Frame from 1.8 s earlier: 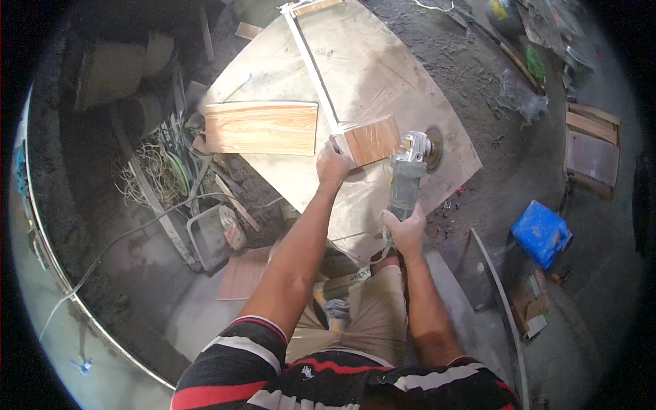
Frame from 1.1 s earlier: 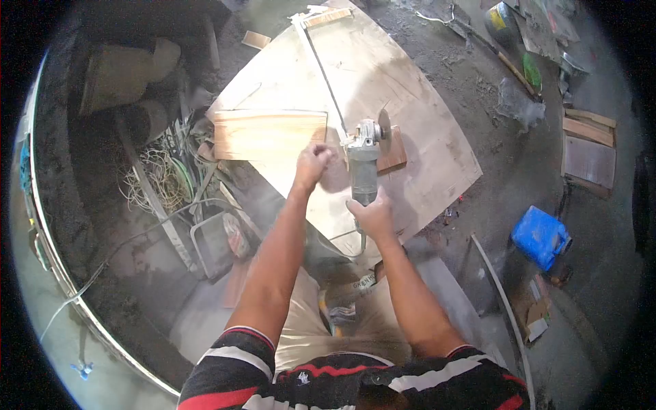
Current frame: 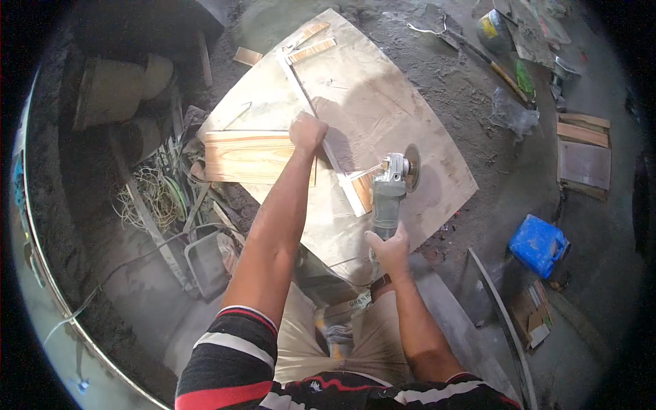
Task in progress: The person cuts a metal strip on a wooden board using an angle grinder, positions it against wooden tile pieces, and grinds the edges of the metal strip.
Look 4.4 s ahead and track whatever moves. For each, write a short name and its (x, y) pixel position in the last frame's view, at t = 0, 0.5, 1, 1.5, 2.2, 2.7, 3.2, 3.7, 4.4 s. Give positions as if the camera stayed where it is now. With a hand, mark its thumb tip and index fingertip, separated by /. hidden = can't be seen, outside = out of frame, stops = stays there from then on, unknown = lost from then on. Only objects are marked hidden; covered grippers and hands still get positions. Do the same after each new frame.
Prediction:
grey corded angle grinder: (390, 195) (392, 196) (387, 202) (383, 220) (347, 214) (349, 202) (343, 201) stops
left hand: (317, 125)/(311, 125) (317, 124)/(312, 123) (293, 235)/(286, 232) (296, 309)/(280, 297) (305, 253)/(300, 245) (356, 219)/(350, 218) (349, 216)/(344, 218) stops
right hand: (369, 234)/(385, 220) (372, 234)/(386, 222) (368, 240)/(380, 227) (363, 259)/(381, 246) (339, 248)/(360, 233) (336, 235)/(351, 225) (331, 233)/(346, 225) stops

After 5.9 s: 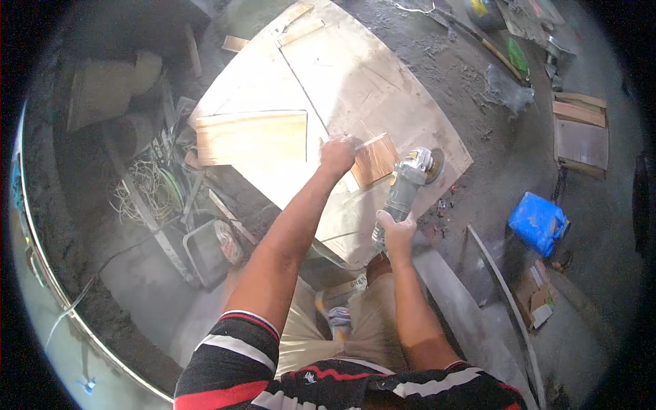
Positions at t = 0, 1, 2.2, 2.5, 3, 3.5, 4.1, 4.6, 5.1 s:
grey corded angle grinder: (406, 190) (420, 197) (387, 141) (387, 142) (386, 143) (385, 142) (385, 141) (387, 144) (390, 153)
narrow wood-grain tile offcut: (297, 13) (297, 13) (307, 15) (307, 17) (296, 15) (278, 24) (273, 41) (267, 35) (224, 57)
left hand: (350, 145)/(350, 143) (314, 221)/(304, 207) (300, 33)/(293, 34) (290, 28)/(284, 28) (282, 25)/(284, 26) (285, 24)/(278, 29) (277, 31)/(277, 35) (257, 43)/(256, 45) (212, 77)/(215, 78)
right hand: (381, 212)/(393, 204) (396, 220)/(403, 212) (360, 163)/(373, 160) (357, 163)/(370, 162) (356, 164)/(369, 163) (356, 163)/(370, 161) (356, 162)/(369, 163) (358, 165)/(371, 162) (360, 174)/(374, 170)

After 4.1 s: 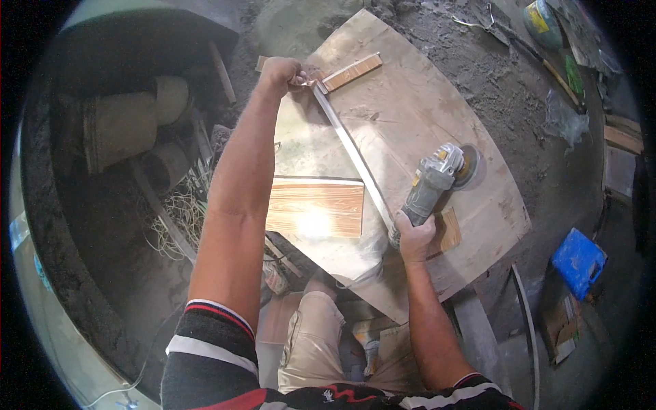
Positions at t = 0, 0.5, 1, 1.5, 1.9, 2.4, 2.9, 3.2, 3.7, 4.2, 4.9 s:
grey corded angle grinder: (430, 188) (433, 192) (436, 202) (447, 212) (447, 216) (450, 220) (454, 220) (454, 232) (445, 235) (415, 238) (404, 238)
notched wood-grain tile with long white strip: (355, 157) (355, 157) (355, 157) (355, 157) (355, 157) (332, 136) (309, 107) (275, 87) (303, 141) (286, 152) (288, 159)
narrow wood-grain tile offcut: (303, 74) (296, 67) (250, 97) (285, 111) (275, 104) stops
left hand: (305, 64)/(305, 69) (285, 78)/(285, 80) (239, 122)/(242, 123) (281, 130)/(286, 131) (313, 109)/(293, 111) (317, 103)/(312, 109) (282, 72)/(298, 85) (262, 60)/(284, 66) (317, 132)/(317, 116) (317, 127)/(317, 111) (330, 154)/(330, 143)
right hand: (399, 212)/(413, 210) (401, 216)/(415, 210) (403, 226)/(418, 219) (417, 243)/(432, 232) (418, 254)/(436, 240) (421, 256)/(437, 245) (423, 265)/(433, 250) (425, 282)/(431, 261) (431, 287)/(432, 260) (416, 259)/(404, 253) (403, 250)/(390, 246)

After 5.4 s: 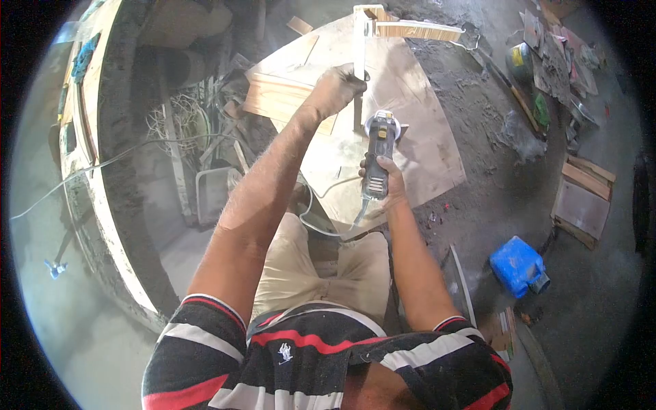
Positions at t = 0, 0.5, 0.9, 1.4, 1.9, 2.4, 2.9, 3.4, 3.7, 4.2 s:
grey corded angle grinder: (380, 154) (379, 154) (379, 153) (380, 153) (388, 150) (410, 162) (388, 145) (381, 149) stops
notched wood-grain tile with long white strip: (360, 72) (361, 73) (362, 73) (362, 73) (357, 61) (349, 50) (360, 59) (362, 65) stops
left hand: (363, 87)/(367, 79) (366, 88)/(368, 82) (365, 89)/(368, 81) (365, 89)/(368, 82) (362, 72)/(364, 67) (354, 46)/(353, 44) (362, 64)/(366, 58) (365, 73)/(369, 66) stops
right hand: (380, 159)/(369, 156) (378, 159)/(368, 156) (379, 158)/(368, 155) (379, 158)/(368, 154) (386, 158)/(376, 155) (404, 176)/(397, 172) (386, 159)/(377, 157) (379, 157)/(370, 156) (379, 155)/(369, 153) (379, 153)/(369, 150)

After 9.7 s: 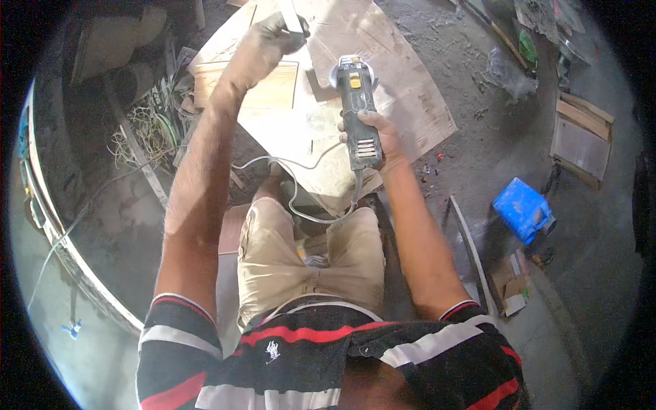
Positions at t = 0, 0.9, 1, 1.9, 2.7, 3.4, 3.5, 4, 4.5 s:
notched wood-grain tile with long white strip: (295, 29) (283, 32) (291, 39) (295, 42) stops
left hand: (302, 40)/(307, 34) (280, 14)/(282, 12) (286, 26)/(286, 22) (300, 49)/(301, 40) stops
right hand: (362, 114)/(347, 113) (368, 109)/(348, 106) (361, 106)/(343, 106) (348, 112)/(338, 117) stops

